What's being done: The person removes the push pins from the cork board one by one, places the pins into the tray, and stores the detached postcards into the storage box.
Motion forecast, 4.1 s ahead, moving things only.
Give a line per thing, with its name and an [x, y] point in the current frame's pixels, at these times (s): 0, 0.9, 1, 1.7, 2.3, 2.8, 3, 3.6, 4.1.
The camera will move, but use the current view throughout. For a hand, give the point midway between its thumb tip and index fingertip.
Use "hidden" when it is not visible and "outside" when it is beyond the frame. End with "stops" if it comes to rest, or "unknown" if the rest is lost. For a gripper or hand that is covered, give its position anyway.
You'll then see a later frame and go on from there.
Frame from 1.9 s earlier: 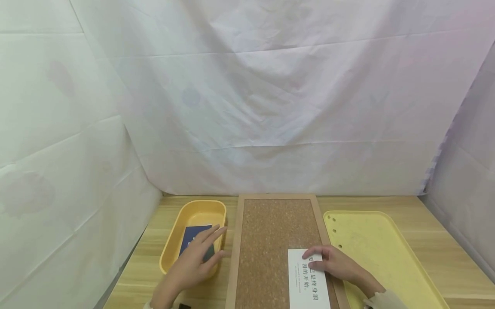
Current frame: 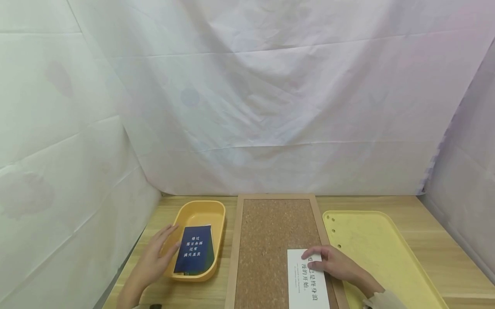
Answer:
white postcard with black Chinese text: [306, 279] [307, 280] [306, 279] [306, 279] [307, 279] [307, 279] [306, 278] [303, 270] [292, 253]
right hand: [307, 265] [307, 265] [307, 265] [308, 265] [307, 265] [308, 264] [308, 265] [304, 256] [294, 241]

